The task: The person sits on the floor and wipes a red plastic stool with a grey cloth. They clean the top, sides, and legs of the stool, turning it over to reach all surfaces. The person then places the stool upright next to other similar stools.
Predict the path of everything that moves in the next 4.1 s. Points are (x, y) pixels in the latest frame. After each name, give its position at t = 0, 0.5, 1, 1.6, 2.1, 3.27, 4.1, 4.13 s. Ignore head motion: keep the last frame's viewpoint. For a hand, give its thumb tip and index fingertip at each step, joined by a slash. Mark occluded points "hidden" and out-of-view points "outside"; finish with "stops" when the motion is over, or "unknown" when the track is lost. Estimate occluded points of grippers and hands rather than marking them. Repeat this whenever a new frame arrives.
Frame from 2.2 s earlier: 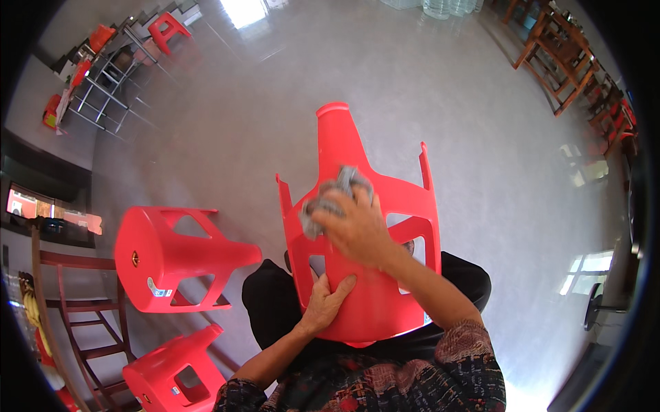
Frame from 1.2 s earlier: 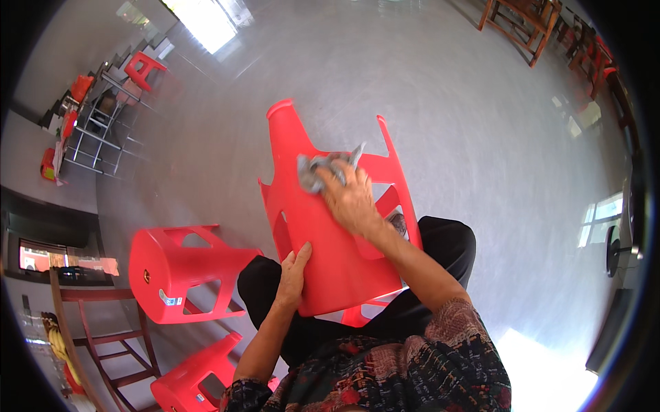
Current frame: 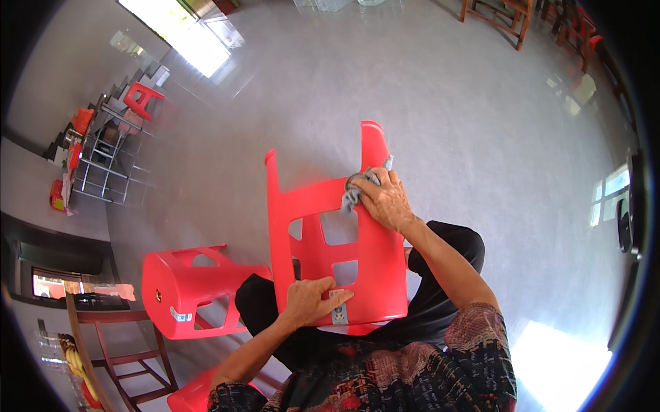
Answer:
red plastic stool: (338, 242) (331, 234) (321, 242) (325, 239) (328, 234) (322, 232) stops
grey cloth: (363, 185) (365, 126) (341, 183) (338, 166) (375, 178) (305, 177) (332, 168) (321, 171)
left hand: (351, 296)/(327, 294) (350, 298)/(328, 293) (349, 294)/(329, 292) (346, 290)/(325, 291) (368, 271)/(344, 280) (312, 277)/(313, 265) (309, 269)/(311, 260) (309, 269)/(311, 260)
right hand: (364, 196)/(355, 183) (361, 132)/(358, 121) (341, 206)/(333, 189) (335, 185)/(330, 167) (371, 192)/(374, 177) (306, 194)/(298, 174) (329, 182)/(324, 163) (326, 188)/(319, 169)

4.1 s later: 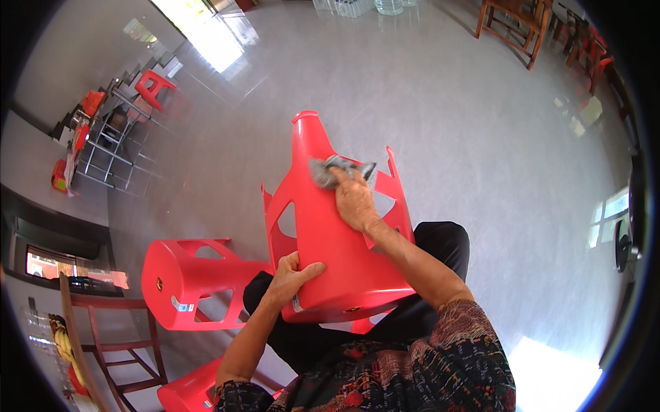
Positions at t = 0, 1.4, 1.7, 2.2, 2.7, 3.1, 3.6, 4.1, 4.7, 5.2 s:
red plastic stool: (335, 232) (329, 227) (334, 233) (350, 238) (364, 230) (351, 230) (349, 227) (347, 228) (357, 228) (354, 228)
grey cloth: (338, 171) (320, 240) (361, 241) (342, 244) (342, 260) (380, 241) (377, 152) (390, 211) (400, 123) (398, 143)
left hand: (323, 265)/(324, 257) (284, 243)/(313, 244) (286, 246)/(312, 255) (273, 250)/(293, 247) (305, 245)/(293, 231) (301, 251)/(288, 236) (296, 249)/(281, 235) (389, 255)/(363, 263) (386, 300)/(348, 298) (374, 302)/(340, 298)
right hand: (342, 187)/(336, 169) (319, 277)/(305, 264) (357, 273)/(355, 245) (354, 266)/(346, 238) (352, 278)/(347, 256) (381, 272)/(376, 249) (379, 162)/(379, 151) (391, 234)/(387, 208) (396, 135)/(398, 122) (399, 162)/(398, 142)

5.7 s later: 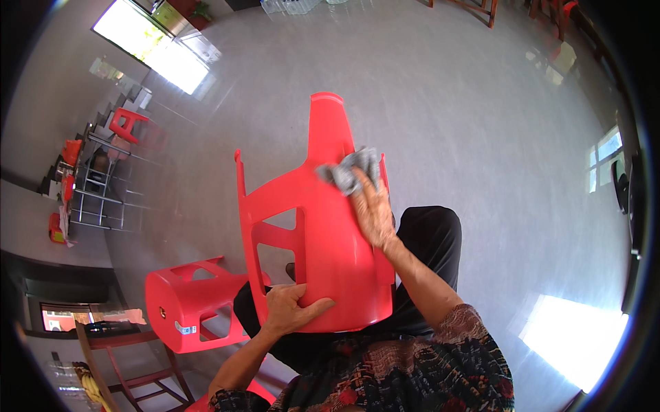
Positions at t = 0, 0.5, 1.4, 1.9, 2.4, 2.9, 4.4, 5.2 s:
red plastic stool: (320, 235) (309, 235) (305, 238) (308, 238) (309, 244) (313, 241) (314, 251) (303, 246)
grey cloth: (351, 171) (374, 168) (309, 168) (249, 210) (267, 194) (336, 284) (407, 146) (323, 308)
left hand: (330, 301)/(316, 294) (325, 305)/(314, 294) (366, 312)/(341, 303) (369, 312)/(348, 302) (366, 318)/(341, 307) (293, 264)/(304, 275) (271, 346)/(276, 332) (310, 311)/(308, 298)
right hand: (351, 195)/(353, 172) (376, 178)/(375, 167) (313, 194)/(301, 174) (259, 231)/(257, 227) (285, 212)/(270, 207) (346, 323)/(323, 316) (413, 157)/(406, 138) (347, 329)/(316, 325)

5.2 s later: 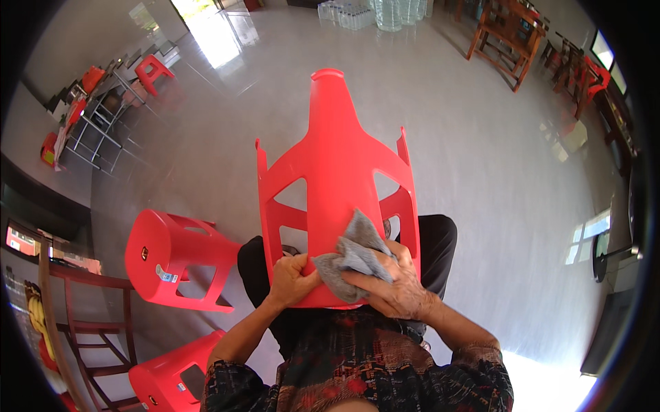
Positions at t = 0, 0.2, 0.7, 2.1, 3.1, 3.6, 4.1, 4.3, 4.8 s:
red plastic stool: (338, 206) (337, 208) (331, 215) (328, 223) (349, 203) (346, 203) stops
grey cloth: (353, 260) (330, 195) (311, 68) (394, 207) (395, 149) (392, 146) (355, 181) (342, 174) (345, 177)
left hand: (329, 269)/(327, 258) (338, 281)/(333, 270) (346, 292)/(325, 288) (302, 258)/(266, 225) (304, 213)/(308, 215) (302, 209)/(298, 214) (339, 232)/(314, 204) stops
right hand: (366, 287)/(345, 273) (353, 228)/(325, 214) (311, 92)/(305, 78) (375, 247)/(390, 196) (383, 160)/(391, 149) (386, 166)/(390, 150) (359, 206)/(351, 191) (346, 195)/(336, 183) (348, 195)/(338, 182)

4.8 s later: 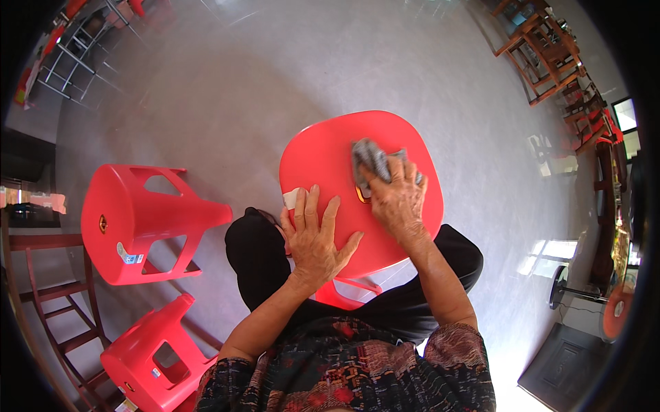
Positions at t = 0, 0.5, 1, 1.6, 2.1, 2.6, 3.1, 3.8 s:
grey cloth: (375, 165) (424, 173) (407, 220) (307, 163) (302, 179) (405, 198) (426, 193) (403, 222)
left hand: (358, 233)/(337, 199) (356, 232)/(338, 199) (350, 232)/(330, 203) (347, 260)/(306, 213) (339, 257)/(293, 207) (377, 268)/(375, 213) (365, 263)/(374, 211) (370, 257)/(372, 205)
right hand: (374, 188)/(365, 169) (418, 192)/(419, 175) (406, 245)/(407, 222) (310, 187)/(300, 170) (305, 214)/(294, 194) (399, 225)/(398, 202) (432, 205)/(425, 196) (405, 222)/(405, 215)

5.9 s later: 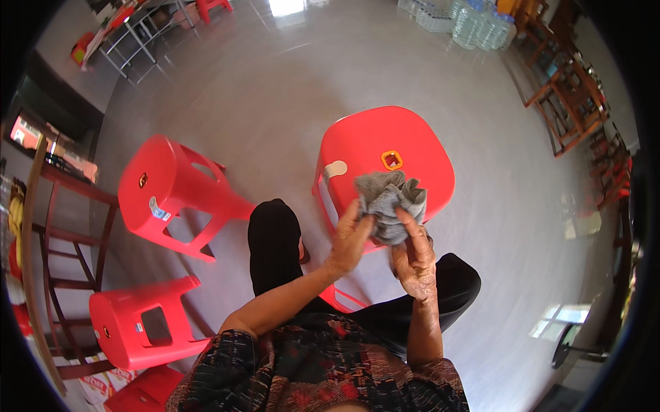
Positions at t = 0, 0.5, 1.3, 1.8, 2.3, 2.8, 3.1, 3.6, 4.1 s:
grey cloth: (390, 204) (373, 184) (334, 135) (321, 196) (335, 222) (327, 185) (334, 202) (362, 170) (365, 163)
left hand: (378, 219)/(380, 198) (399, 225)/(387, 201) (330, 150)/(332, 142) (325, 211)/(318, 199) (343, 240)/(347, 226) (334, 187)/(333, 179) (342, 211)/(343, 209) (359, 203)/(354, 171) (337, 203)/(307, 179)
right hand: (391, 249)/(401, 211) (423, 194)/(432, 174) (407, 186)/(413, 171) (404, 192)/(411, 173) (398, 183)/(407, 166) (397, 181)/(407, 165) (395, 181)/(405, 164) (404, 178)/(417, 163) (354, 196)/(358, 169)

